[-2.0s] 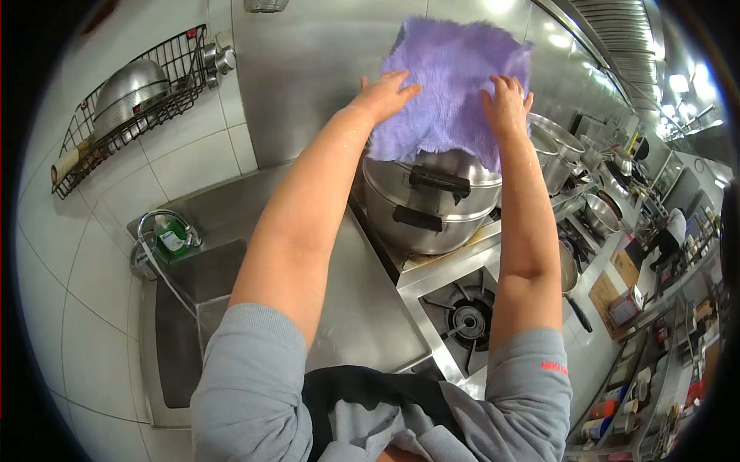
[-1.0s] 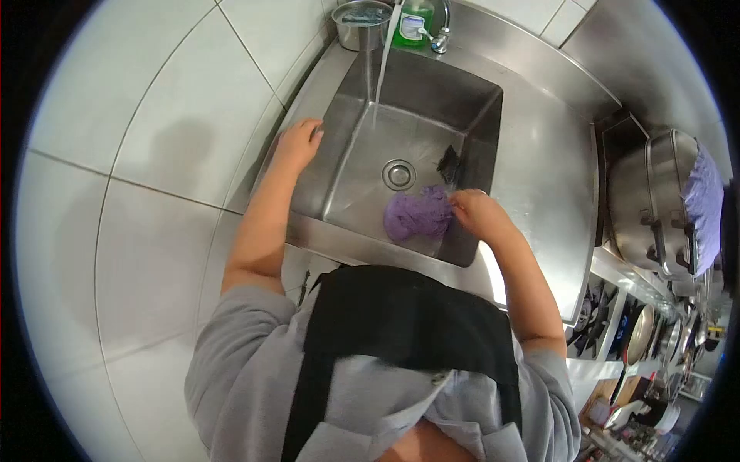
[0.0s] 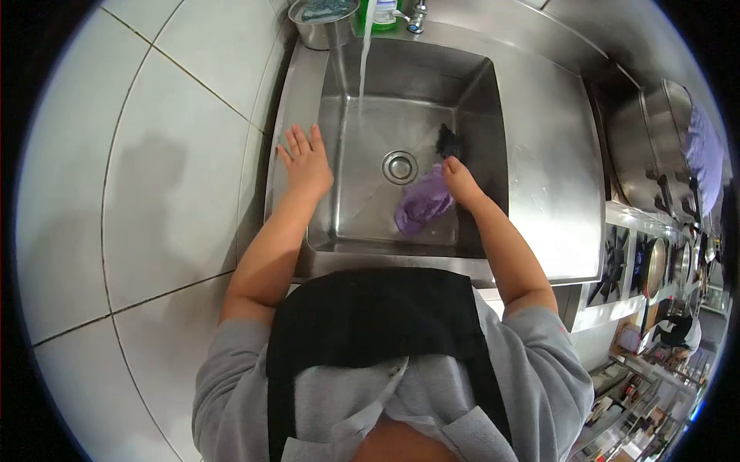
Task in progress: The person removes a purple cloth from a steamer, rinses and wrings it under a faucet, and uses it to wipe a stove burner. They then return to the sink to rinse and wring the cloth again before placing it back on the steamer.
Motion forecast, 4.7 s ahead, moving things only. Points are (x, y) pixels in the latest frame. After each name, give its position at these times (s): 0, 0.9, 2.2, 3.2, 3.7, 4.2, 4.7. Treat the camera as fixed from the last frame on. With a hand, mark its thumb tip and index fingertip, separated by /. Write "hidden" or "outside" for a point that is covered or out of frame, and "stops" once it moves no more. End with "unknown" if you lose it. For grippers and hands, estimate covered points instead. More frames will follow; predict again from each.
purple cloth: (435, 191) (435, 191) (434, 154) (400, 117) (393, 123) (397, 130) (387, 146)
purple cloth: (423, 201) (397, 225) (394, 219) stops
dark scouring pad: (446, 141) (446, 141) (446, 141) (446, 141) (441, 135) (445, 118) (411, 112)
left hand: (318, 161)/(314, 125) (358, 242)/(359, 234) (401, 169)/(405, 145) (365, 87)/(364, 78) (360, 119)/(357, 115) (358, 156)/(353, 157) (352, 181)/(347, 183)
right hand: (443, 161)/(445, 165) (444, 233)/(441, 231) (461, 134)/(465, 129) (450, 89)/(450, 90) (447, 140)/(452, 130) (440, 122)/(442, 116) (405, 118)/(405, 119)

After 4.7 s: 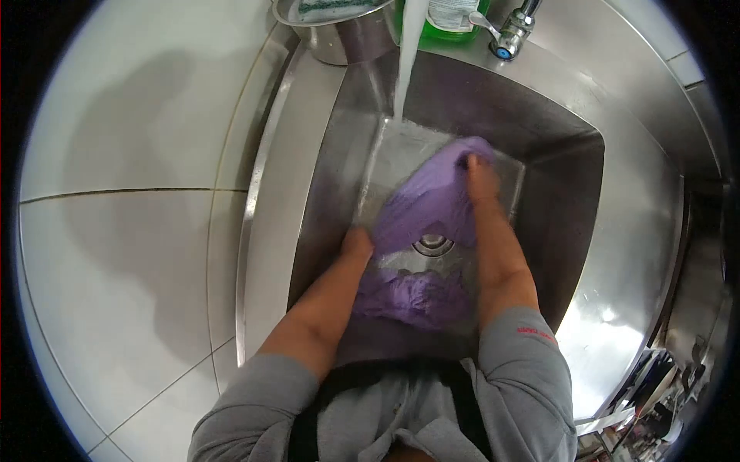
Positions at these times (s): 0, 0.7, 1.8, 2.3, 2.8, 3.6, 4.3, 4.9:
purple cloth: (425, 199) (443, 195) (428, 188) (423, 191) (438, 188) (419, 201) (437, 198) (445, 203)
dark scouring pad: (468, 159) (370, 231) (442, 162) hidden hidden hidden (368, 226) (485, 185)
left hand: (369, 239)/(364, 237) (368, 254)/(362, 247) (377, 193)/(370, 190) (371, 228)/(366, 224) (369, 242)/(362, 235) (371, 246)/(363, 241) (371, 248)/(363, 239) (406, 194)/(406, 189)
right hand: (457, 169)/(458, 168) (386, 219)/(386, 218) (441, 165)/(446, 159) (459, 176)/(457, 178) (419, 196)/(422, 194) (427, 168)/(430, 166) (386, 211)/(386, 206) (488, 184)/(494, 185)

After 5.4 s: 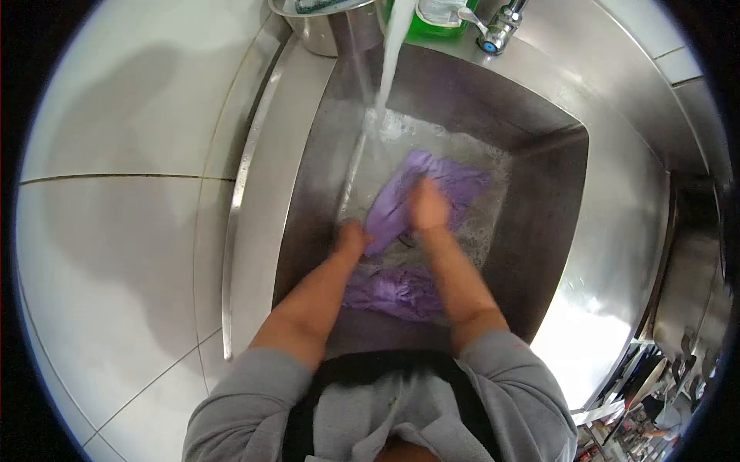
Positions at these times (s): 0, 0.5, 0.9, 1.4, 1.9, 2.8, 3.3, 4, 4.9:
purple cloth: (412, 194) (423, 197) (401, 204) (422, 191) (418, 197) (425, 198) (420, 199) (410, 209) (445, 153)
dark scouring pad: hidden hidden hidden hidden (346, 232) (347, 235) (347, 237) (444, 153) (523, 188)
left hand: (370, 234)/(358, 229) (362, 248)/(350, 242) (358, 251)/(346, 242) (359, 248)/(348, 241) (361, 244)/(350, 237) (354, 230)/(347, 229) (352, 248)/(345, 243) (353, 247)/(345, 241) (352, 178)/(361, 174)
right hand: (418, 192)/(423, 191) (393, 204)/(398, 198) (411, 184)/(411, 186) (378, 195)/(379, 189) (364, 206)/(365, 200) (370, 214)/(372, 208) (372, 211)/(373, 204) (444, 155)/(450, 151) (514, 189)/(530, 180)

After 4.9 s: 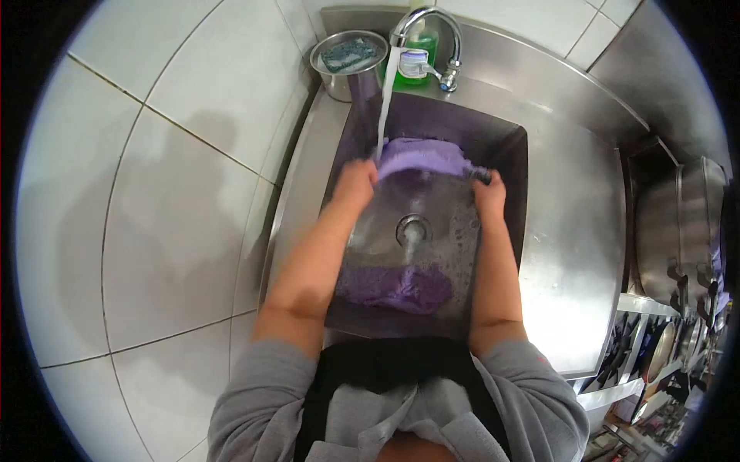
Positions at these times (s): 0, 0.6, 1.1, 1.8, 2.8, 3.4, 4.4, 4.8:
purple cloth: (423, 158) (413, 200) (423, 206) (401, 212) (404, 216) (409, 203) (421, 193) (400, 221)
dark scouring pad: (482, 177) (358, 230) (359, 250) (391, 167) (433, 172) (367, 218) hidden hidden
left hand: (365, 179)/(371, 176) (370, 244)/(363, 241) (364, 261)/(357, 261) (365, 260)/(357, 260) (360, 270)/(354, 266) (358, 266)/(355, 266) (365, 218)/(362, 218) (360, 250)/(356, 253)
right hand: (475, 178)/(486, 171) (370, 229)/(371, 223) (397, 215)/(398, 215) (396, 169)/(399, 167) (429, 179)/(431, 180) (380, 212)/(380, 208) (398, 197)/(397, 197) (422, 196)/(423, 198)

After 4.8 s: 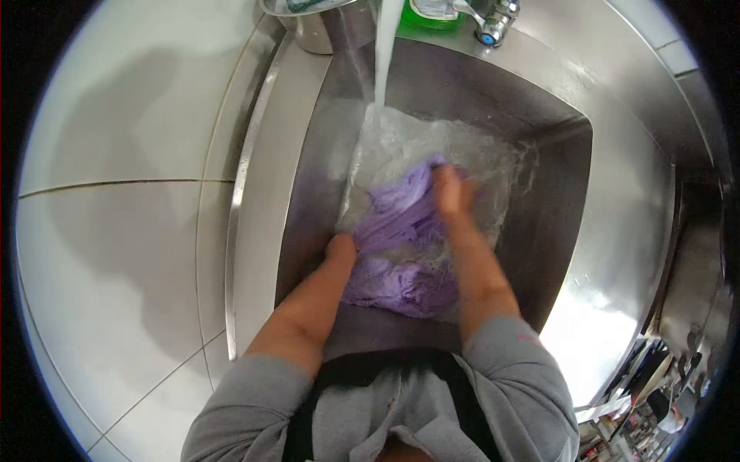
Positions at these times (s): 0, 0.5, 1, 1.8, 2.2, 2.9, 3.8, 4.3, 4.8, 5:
purple cloth: (405, 208) (410, 198) (419, 194) (426, 185) (409, 201) (425, 192) (419, 194) (402, 154) (373, 119) (378, 115)
dark scouring pad: hidden hidden (353, 233) (471, 148) (463, 175) (352, 230) (506, 156) (484, 180) stops
left hand: (353, 241)/(349, 243) (357, 249)/(350, 249) (358, 249)/(352, 247) (376, 189)/(376, 173) (358, 250)/(344, 243) (358, 257)/(348, 245) (368, 231)/(360, 222) (375, 98)/(374, 79) (385, 91)/(375, 79) (380, 86)/(375, 72)
right hand: (436, 180)/(436, 181) (398, 188)/(400, 188) (368, 209)/(370, 205) (474, 143)/(480, 143) (458, 177)/(462, 175) (376, 211)/(376, 207) (486, 157)/(491, 144) (404, 130)/(402, 111) (384, 101)/(377, 76) (387, 127)/(384, 105)

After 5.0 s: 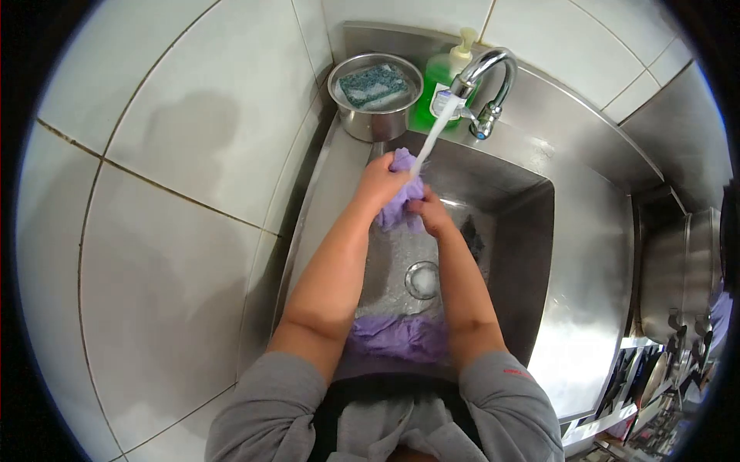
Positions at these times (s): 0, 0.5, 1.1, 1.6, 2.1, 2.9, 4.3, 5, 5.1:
purple cloth: (401, 192) (402, 197) (421, 188) (411, 199) (419, 202) (413, 202) (415, 208) (402, 216) (406, 218)
left hand: (407, 171)/(401, 159) (415, 175)/(407, 157) (409, 152)/(407, 156) (421, 170)/(429, 178) (417, 176)/(429, 181) (405, 159)/(409, 173) (418, 170)/(411, 157) (422, 184)/(412, 173) (424, 187)/(412, 180)
right hand: (406, 201)/(403, 184) (411, 176)/(411, 164) (405, 203)/(415, 183) (392, 189)/(402, 193) (433, 157)/(438, 168) (386, 196)/(393, 204) (417, 187)/(416, 168) (438, 148)/(432, 131) (474, 115)/(457, 97)

